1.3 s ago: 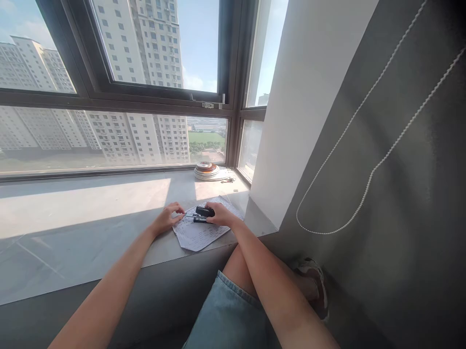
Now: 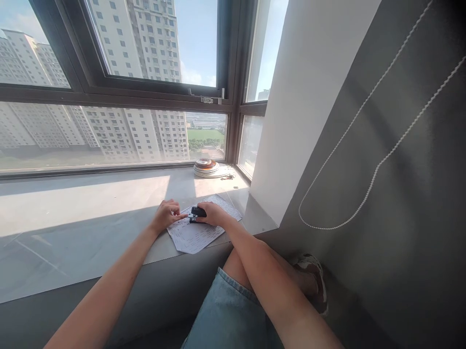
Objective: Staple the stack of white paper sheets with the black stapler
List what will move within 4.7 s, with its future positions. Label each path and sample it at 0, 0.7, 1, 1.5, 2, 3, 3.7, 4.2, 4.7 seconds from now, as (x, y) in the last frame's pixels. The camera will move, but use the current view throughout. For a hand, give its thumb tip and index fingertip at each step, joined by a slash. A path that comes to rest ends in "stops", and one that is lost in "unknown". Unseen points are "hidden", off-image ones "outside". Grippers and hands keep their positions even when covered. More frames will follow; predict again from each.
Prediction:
black stapler: (197, 214) (197, 214) (197, 214) (198, 213) (204, 205) (225, 201) (214, 203) stops
left hand: (188, 214)/(176, 219) (191, 215)/(178, 220) (191, 215)/(178, 220) (191, 215)/(178, 219) (188, 210)/(181, 212) (172, 206)/(173, 210) stops
right hand: (196, 221)/(199, 214) (194, 221)/(197, 214) (194, 221)/(198, 214) (192, 220)/(197, 213) (202, 209)/(203, 203) (226, 203)/(223, 197) (213, 201)/(217, 208) (217, 198)/(221, 208) (215, 202)/(218, 211)

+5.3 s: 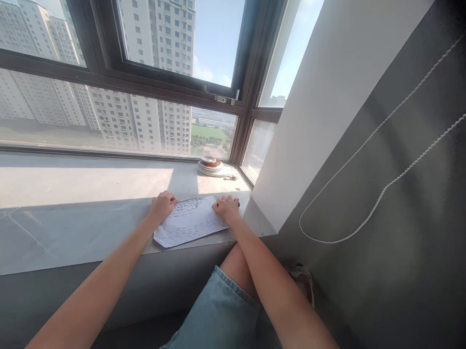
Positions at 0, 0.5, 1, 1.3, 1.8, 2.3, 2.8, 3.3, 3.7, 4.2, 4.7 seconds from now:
black stapler: (227, 205) (232, 205) (238, 203) (216, 202) (190, 208) (229, 201) (236, 193) (236, 193) (179, 189) (148, 199) (205, 199)
stack of white written paper sheets: (192, 221) (190, 221) (192, 223) (190, 225) (189, 226) (222, 218) (230, 215) (219, 218) (164, 225) (124, 238) (187, 221)
left hand: (176, 200)/(176, 204) (176, 200)/(175, 203) (182, 204)/(176, 205) (182, 203)/(177, 205) (172, 196)/(174, 201) (170, 197)/(173, 200) (170, 197)/(172, 200) (105, 211)/(103, 206) (93, 210)/(93, 208) (68, 209)/(75, 209) (78, 207)/(83, 209)
right hand: (216, 202)/(217, 208) (215, 203)/(216, 204) (229, 204)/(236, 203) (209, 200)/(215, 200) (182, 214)/(189, 209) (220, 209)/(222, 205) (245, 189)/(240, 191) (228, 193)/(224, 189) (186, 195)/(183, 189) (159, 199)/(157, 189) (209, 198)/(205, 191)

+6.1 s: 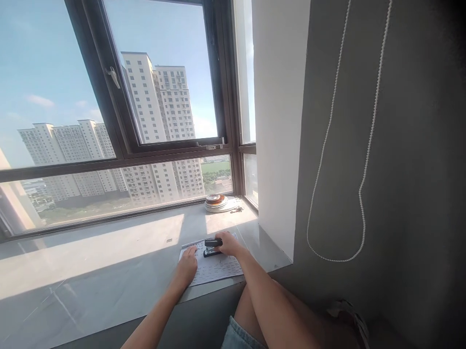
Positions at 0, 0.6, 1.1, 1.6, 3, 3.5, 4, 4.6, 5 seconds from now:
black stapler: (213, 246) (217, 247) (218, 246) (217, 246) (194, 247) (210, 243) (203, 246) stops
stack of white written paper sheets: (211, 262) (212, 262) (214, 261) (214, 261) (222, 262) stops
left hand: (193, 258)/(199, 249) (196, 255)/(198, 250) (193, 258)/(197, 250) (191, 255)/(193, 246) (183, 251)/(184, 244) (193, 245)/(190, 244) (199, 247)/(198, 242) (198, 246)/(199, 248) (197, 246)/(199, 249)
right hand: (215, 252)/(215, 245) (226, 233)/(226, 238) (229, 234)/(227, 238) (224, 236)/(224, 236) (202, 246)/(197, 243) (212, 247)/(212, 243) (200, 249)/(196, 249) stops

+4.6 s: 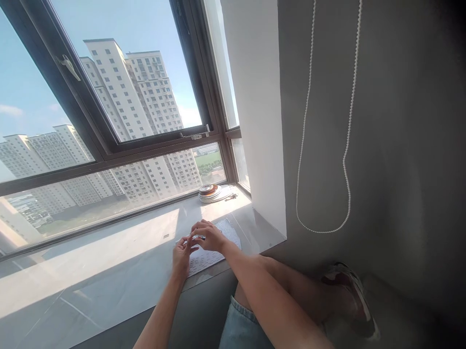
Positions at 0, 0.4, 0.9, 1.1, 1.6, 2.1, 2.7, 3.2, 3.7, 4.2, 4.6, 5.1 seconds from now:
black stapler: (197, 238) (200, 237) (200, 236) (200, 237) (201, 235) (208, 233) (203, 232) (202, 232) (203, 234) (202, 234) (200, 239) (196, 246)
small strip of staples: (166, 236) (166, 236) (166, 236) (166, 236) (166, 236) (166, 236) (166, 236) hidden hidden hidden (181, 241) hidden
small strip of staples: hidden hidden (192, 233) (192, 233) (193, 233) (217, 225) (239, 217) stops
left hand: (192, 237)/(195, 239) (191, 237)/(195, 240) (193, 237)/(195, 239) (191, 237)/(195, 238) (190, 235)/(194, 238) (190, 236)/(193, 241) (184, 236)/(189, 242) (171, 237)/(172, 238) (168, 243)/(171, 235) (170, 243)/(171, 242) (182, 244)/(183, 242) (188, 249)/(189, 248)
right hand: (195, 240)/(191, 240) (195, 240)/(194, 241) (197, 238)/(194, 238) (194, 243)/(192, 240) (197, 237)/(194, 235) (238, 217)/(236, 216) (199, 232)/(202, 230) (209, 238)/(206, 231) (210, 240)/(205, 232) (210, 240)/(206, 233) (208, 242)/(204, 237) (203, 247)/(198, 242)

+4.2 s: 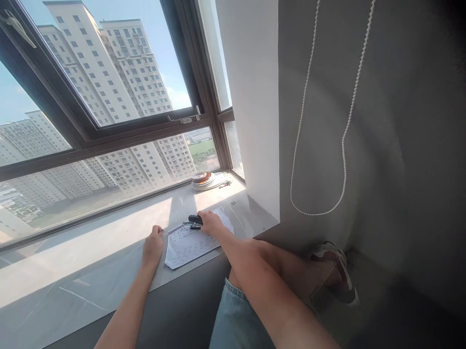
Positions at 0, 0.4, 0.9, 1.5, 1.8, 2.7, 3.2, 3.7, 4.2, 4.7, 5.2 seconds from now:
black stapler: (195, 222) (193, 227) (189, 234) (189, 234) (188, 233) (191, 234) (186, 240) (216, 207) (221, 210) (216, 214) (216, 213)
left hand: (162, 232)/(164, 231) (174, 233)/(176, 230) (181, 238)/(182, 236) (182, 238)/(182, 237) (182, 239)/(182, 239) (184, 244)/(183, 236) (185, 245)/(184, 238) (182, 237)/(182, 233) (178, 237)/(181, 235) stops
right hand: (203, 227)/(199, 221) (201, 229)/(197, 225) (196, 235)/(191, 230) (196, 234)/(192, 230) (197, 233)/(191, 229) (197, 232)/(190, 229) (193, 240)/(184, 236) (220, 208)/(213, 203) (225, 214)/(219, 208) (210, 213)/(212, 214) (207, 213)/(212, 214)

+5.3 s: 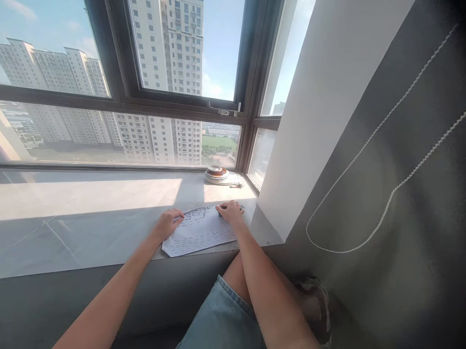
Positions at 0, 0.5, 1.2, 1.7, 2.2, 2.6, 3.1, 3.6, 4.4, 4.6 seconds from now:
black stapler: (225, 209) (226, 210) (226, 211) (225, 209) (234, 203) (205, 207) (215, 213) (242, 216) (214, 209) (186, 211)
stack of white written paper sheets: (199, 232) (200, 231) (201, 231) (200, 230) (201, 229) (197, 233) (208, 232) (235, 230) (206, 221) (175, 224)
left hand: (184, 218)/(185, 220) (184, 218)/(185, 220) (183, 219)/(184, 220) (183, 218)/(184, 220) (183, 218)/(184, 220) (183, 218)/(184, 220) (178, 214)/(180, 215) (179, 214)/(181, 215) (118, 226)/(121, 222) (116, 226)/(121, 224)
right hand: (217, 206)/(219, 208) (218, 206)/(218, 208) (218, 208)/(226, 202) (221, 203)/(226, 205) (235, 206)/(236, 204) (205, 210)/(208, 209) (217, 219)/(216, 215) (251, 206)/(248, 208) (222, 209)/(216, 203) (197, 210)/(190, 204)

